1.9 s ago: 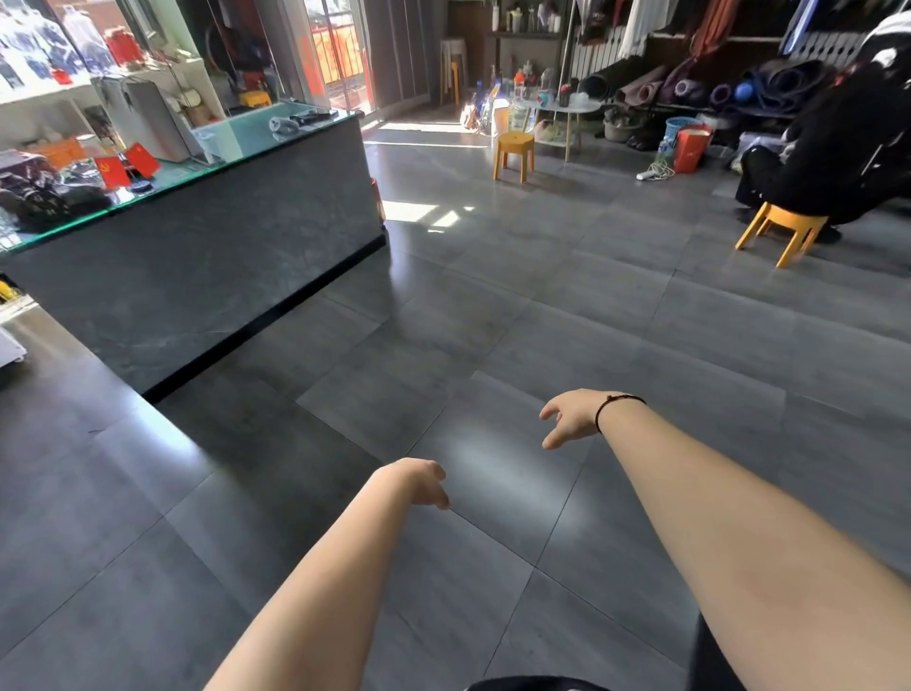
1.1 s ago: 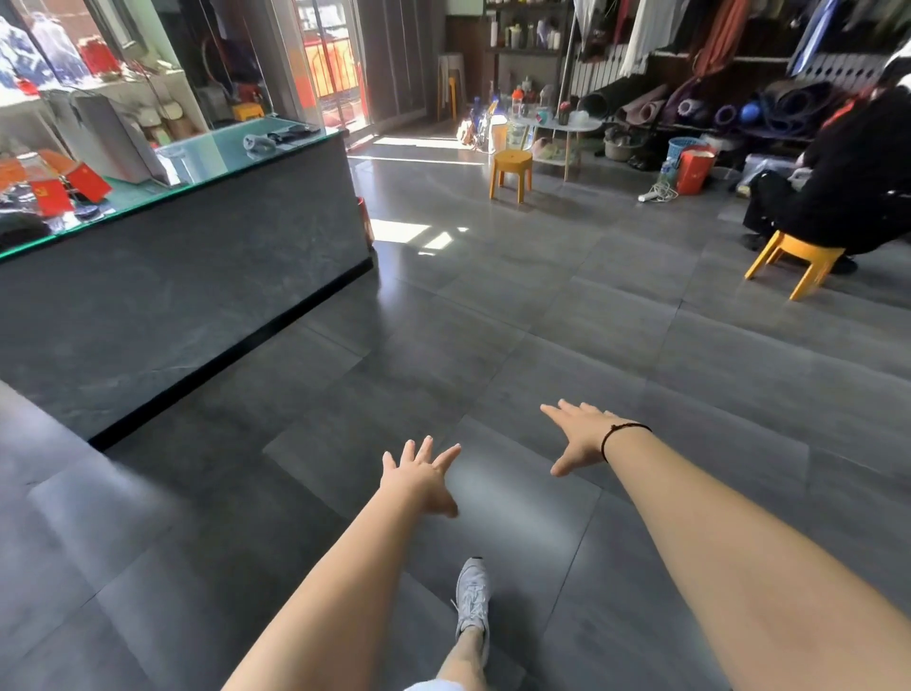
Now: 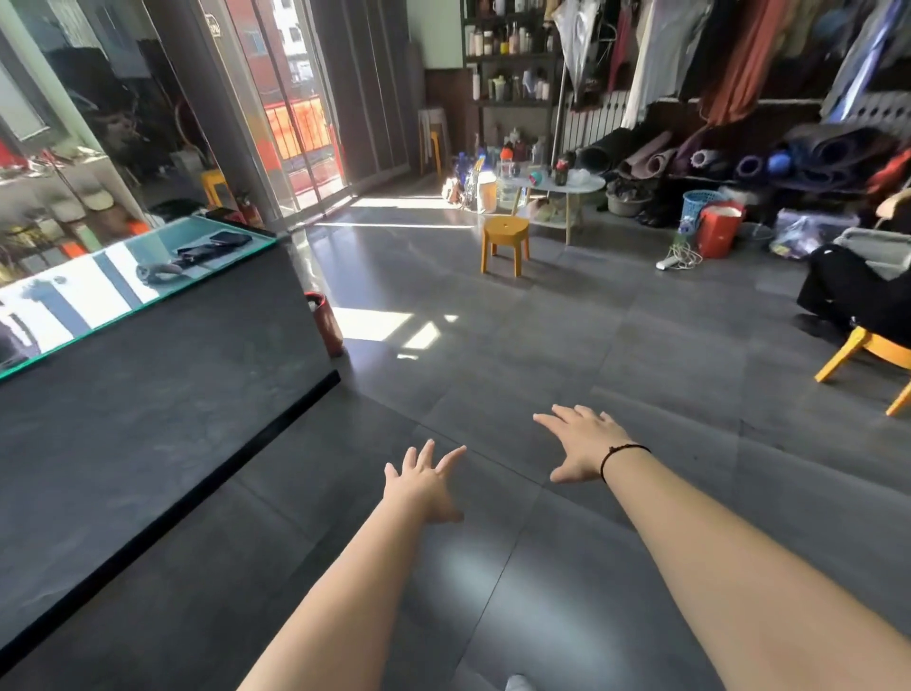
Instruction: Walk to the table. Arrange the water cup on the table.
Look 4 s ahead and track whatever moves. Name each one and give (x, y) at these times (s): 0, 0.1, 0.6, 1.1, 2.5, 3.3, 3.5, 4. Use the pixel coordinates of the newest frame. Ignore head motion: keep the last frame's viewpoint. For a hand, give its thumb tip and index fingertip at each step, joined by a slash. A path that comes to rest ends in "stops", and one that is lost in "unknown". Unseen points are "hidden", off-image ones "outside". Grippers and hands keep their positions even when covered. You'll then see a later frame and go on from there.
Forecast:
left hand: (460, 515)/(460, 443) (473, 462)/(471, 400) (480, 335)/(481, 304) (498, 259)/(500, 241) (536, 145)/(539, 140) (549, 124)/(548, 121) (548, 129)/(548, 128) (556, 129)/(563, 127)
right hand: (551, 475)/(537, 410) (553, 430)/(539, 373) (541, 316)/(535, 291) (542, 249)/(542, 236) (556, 142)/(557, 138) (568, 124)/(567, 124) (566, 129)/(564, 130) (577, 138)/(583, 139)

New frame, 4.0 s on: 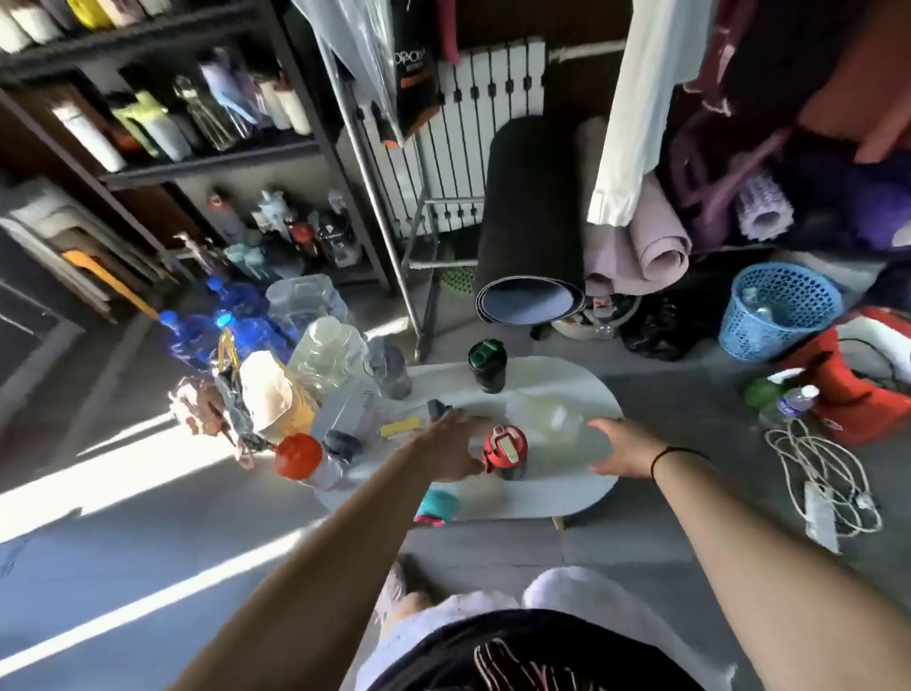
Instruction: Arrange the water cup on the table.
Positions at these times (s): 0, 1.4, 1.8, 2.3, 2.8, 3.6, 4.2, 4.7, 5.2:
black shaker with green cap: (488, 366) (488, 366) (488, 366) (488, 366) (491, 376) (504, 364) (512, 366) (514, 371) (509, 379)
translucent shaker with white lid: (549, 417) (549, 417) (549, 417) (549, 417) (542, 416) (548, 367) stops
left hand: (481, 461)/(492, 410) (426, 469)/(466, 464) (492, 476)/(491, 420) (472, 417)/(475, 384) (497, 382)/(501, 361) (514, 358)/(505, 330) (524, 367)/(509, 328) (527, 373)/(512, 336) (514, 382)/(489, 331)
right hand: (588, 468)/(588, 422) (491, 465)/(485, 427) (485, 468)/(490, 417) (575, 423)/(615, 436) (555, 399)/(578, 415) (545, 368)/(570, 317) (538, 372)/(569, 342) (545, 371)/(559, 347) (548, 399)/(574, 370)

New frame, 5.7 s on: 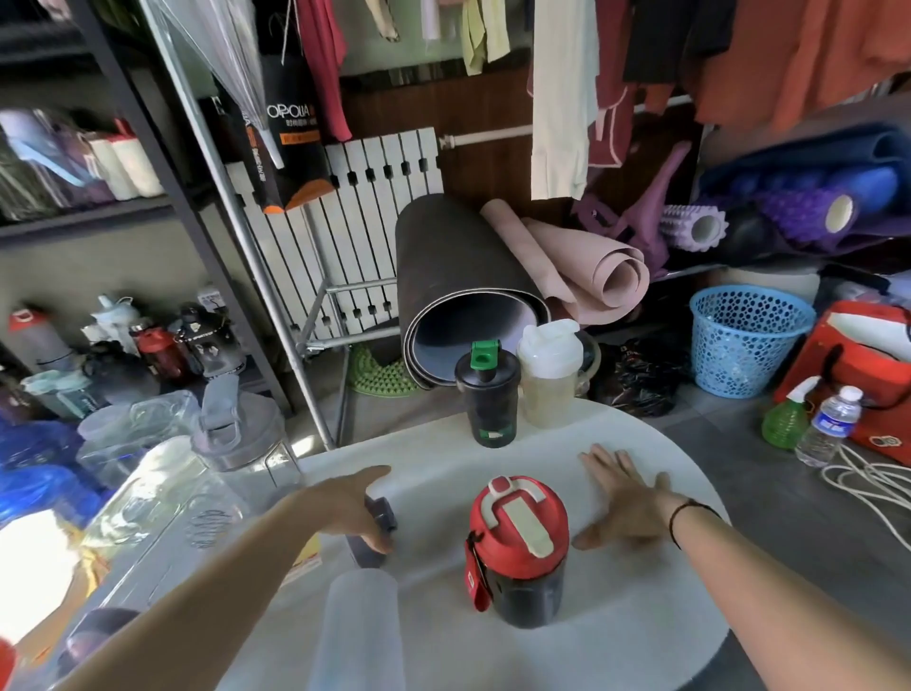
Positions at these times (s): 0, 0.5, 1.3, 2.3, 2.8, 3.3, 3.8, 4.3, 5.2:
black bottle with red lid: (520, 551) (520, 551) (520, 551) (520, 551) (513, 548) (539, 453) (593, 410) stops
gray-lidded shaker with yellow label: (325, 546) (342, 485) (435, 400) (427, 398) stops
left hand: (390, 550)/(389, 465) (393, 490)/(394, 405) (454, 387)/(402, 330) (436, 390)/(359, 336) (519, 618)/(504, 467) (572, 494)/(520, 401) (633, 428)/(566, 364) (626, 424)/(569, 363) (591, 424)/(521, 352)
right hand: (574, 550)/(581, 451) (573, 546)/(580, 451) (574, 547)/(579, 450) (574, 547)/(578, 451) (572, 545)/(580, 450) (587, 546)/(618, 456) (601, 552)/(639, 465) stops

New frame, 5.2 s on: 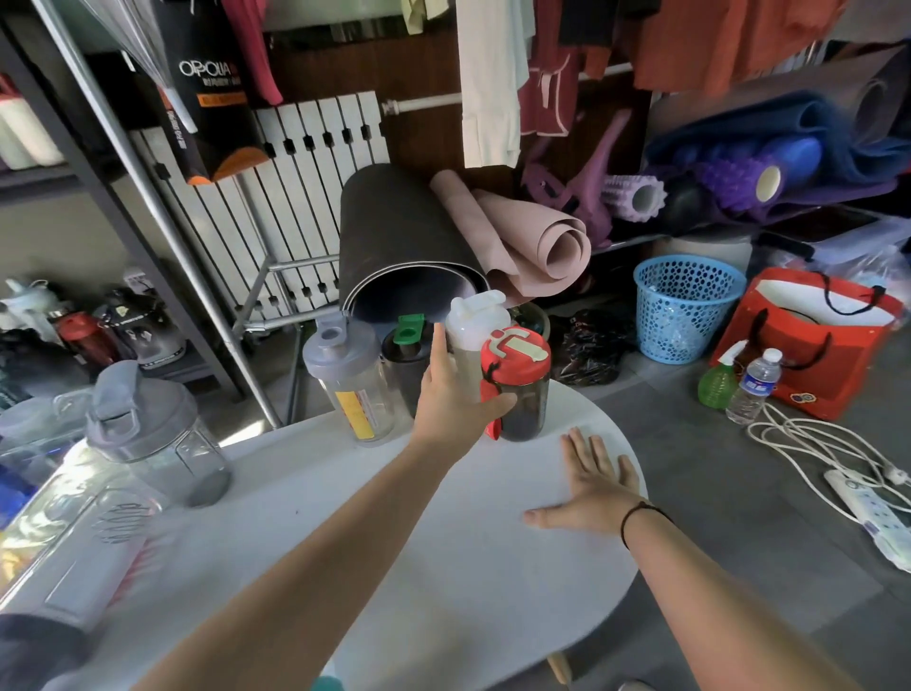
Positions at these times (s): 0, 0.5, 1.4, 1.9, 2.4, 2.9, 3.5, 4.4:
shaker with teal lid and pink cap: (325, 681) (325, 681) (441, 417) (448, 420) (446, 420) (447, 415) (441, 410) (431, 416)
clear shaker with light gray lid: (157, 436) (157, 436) (157, 436) (157, 436) (157, 436) (175, 428) (342, 424) (351, 438)
left hand: (510, 396)/(443, 326) outside/(314, 610) (471, 448)/(422, 407) (460, 470)/(417, 420) (190, 398)/(34, 370) (218, 428)/(120, 388) (377, 455)/(312, 381) (388, 463)/(301, 384)
right hand: (524, 518)/(565, 432) (529, 512)/(536, 468) (431, 478)/(457, 418) (447, 476)/(469, 438) (446, 472)/(482, 431) (449, 469)/(484, 440) (449, 465)/(485, 448) (479, 507)/(518, 465)

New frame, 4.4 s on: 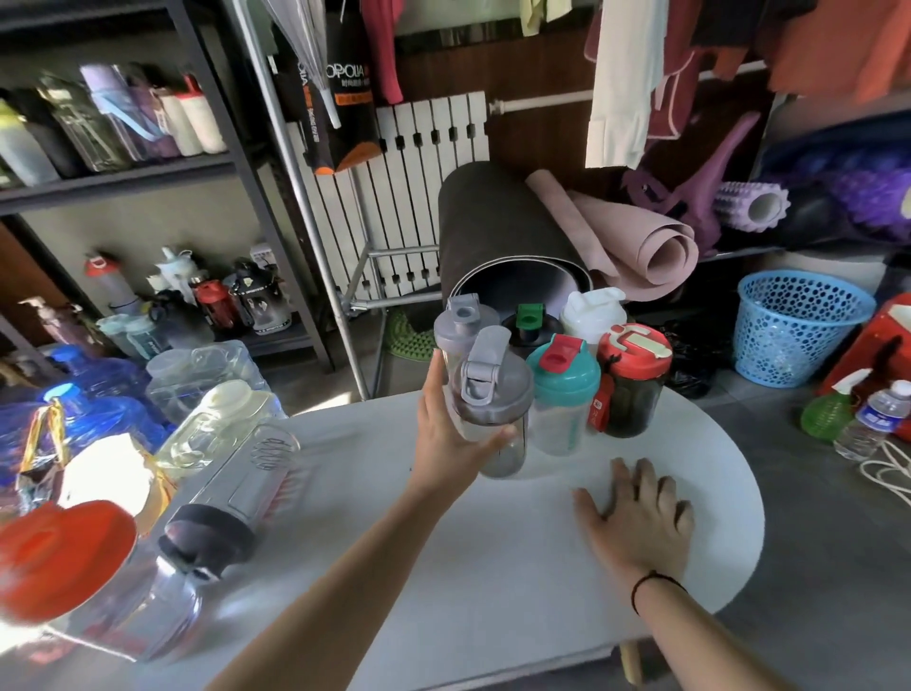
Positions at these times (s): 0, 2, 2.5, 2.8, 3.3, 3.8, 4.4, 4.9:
clear shaker with dark gray lid: (235, 499) (659, 457) (666, 432) (674, 428) (670, 428) (691, 424) (690, 428) (692, 432)
clear shaker with orange lid: (93, 577) (93, 577) (93, 577) (255, 542) (535, 483) (600, 456) stops
right hand: (584, 487)/(623, 456) (623, 526)/(670, 479) (621, 498)/(664, 468) (621, 494)/(665, 461) (622, 494)/(662, 454) (639, 491)/(687, 443) (643, 498)/(691, 440) (654, 496)/(710, 432)

